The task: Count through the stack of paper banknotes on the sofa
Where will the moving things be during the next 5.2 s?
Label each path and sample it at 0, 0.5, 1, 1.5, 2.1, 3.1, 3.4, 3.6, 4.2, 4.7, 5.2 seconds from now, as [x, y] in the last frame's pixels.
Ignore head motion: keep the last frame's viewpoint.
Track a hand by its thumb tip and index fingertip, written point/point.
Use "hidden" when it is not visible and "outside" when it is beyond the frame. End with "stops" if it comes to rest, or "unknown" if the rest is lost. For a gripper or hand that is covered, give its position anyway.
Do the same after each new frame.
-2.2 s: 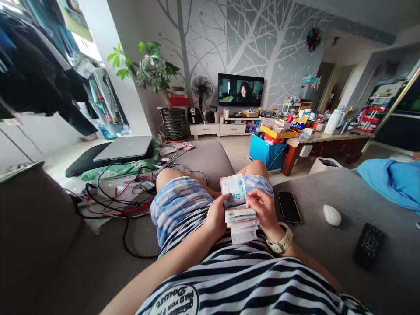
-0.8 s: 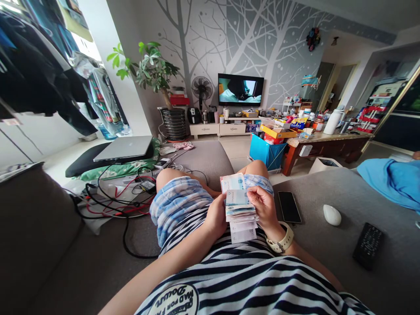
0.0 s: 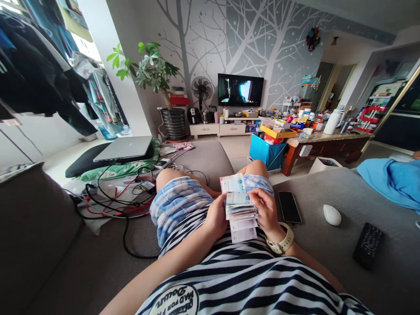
left hand: [233, 193]/[238, 188] [232, 194]/[238, 190] [231, 194]/[237, 189] [234, 195]/[235, 195] [233, 194]/[239, 192] [233, 193]/[238, 188] [232, 193]/[237, 189] [232, 194]/[237, 190] [233, 195]/[235, 196] [237, 199]/[237, 195] [231, 194]/[238, 189]

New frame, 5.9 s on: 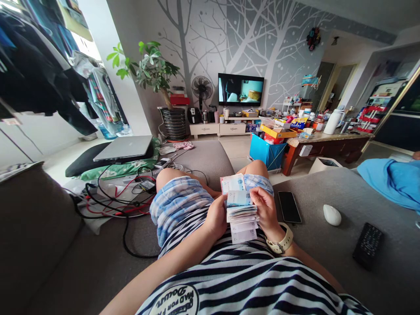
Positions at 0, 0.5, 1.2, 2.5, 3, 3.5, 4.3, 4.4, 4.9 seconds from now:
left hand: [233, 194]/[238, 189] [233, 196]/[233, 196] [237, 200]/[237, 194] [233, 195]/[239, 189] stops

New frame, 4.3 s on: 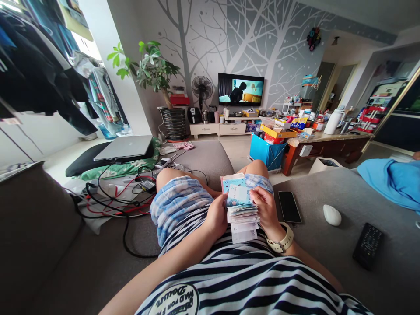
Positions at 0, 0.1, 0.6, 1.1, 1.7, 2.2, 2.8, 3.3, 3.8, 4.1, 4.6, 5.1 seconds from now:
right hand: [251, 191]/[256, 203] [250, 191]/[253, 203] [250, 193]/[251, 202] [252, 193]/[252, 203] [248, 190]/[253, 196] [250, 190]/[255, 202] [249, 192]/[252, 202] [251, 192]/[250, 199] [252, 192]/[251, 201] [253, 192]/[251, 203] [251, 194]/[250, 206] [243, 194]/[250, 194]

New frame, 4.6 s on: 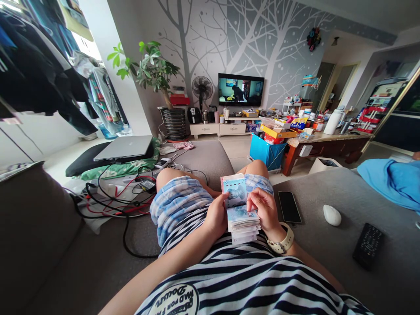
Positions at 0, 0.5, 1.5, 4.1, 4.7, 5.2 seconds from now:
stack of paper banknotes: [241, 208] [239, 209] [232, 207] [242, 209] [242, 210] [248, 205]
left hand: [231, 194]/[238, 188] [234, 197]/[236, 193] [225, 192]/[227, 191] [236, 194]/[240, 194] [235, 196]/[238, 197] [240, 190]/[243, 192]
right hand: [251, 194]/[250, 206] [243, 194]/[250, 194] [239, 188]/[245, 199] [249, 189]/[249, 197] [251, 191]/[249, 198] [259, 189]/[258, 198]

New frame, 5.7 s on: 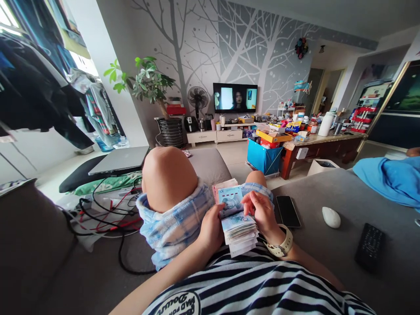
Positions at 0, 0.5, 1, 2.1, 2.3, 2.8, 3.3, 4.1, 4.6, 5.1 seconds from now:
right hand: [250, 193]/[243, 205] [243, 196]/[250, 205] [243, 196]/[247, 203] [244, 201]/[243, 208] [243, 203]/[243, 211] [246, 199]/[244, 207] stops

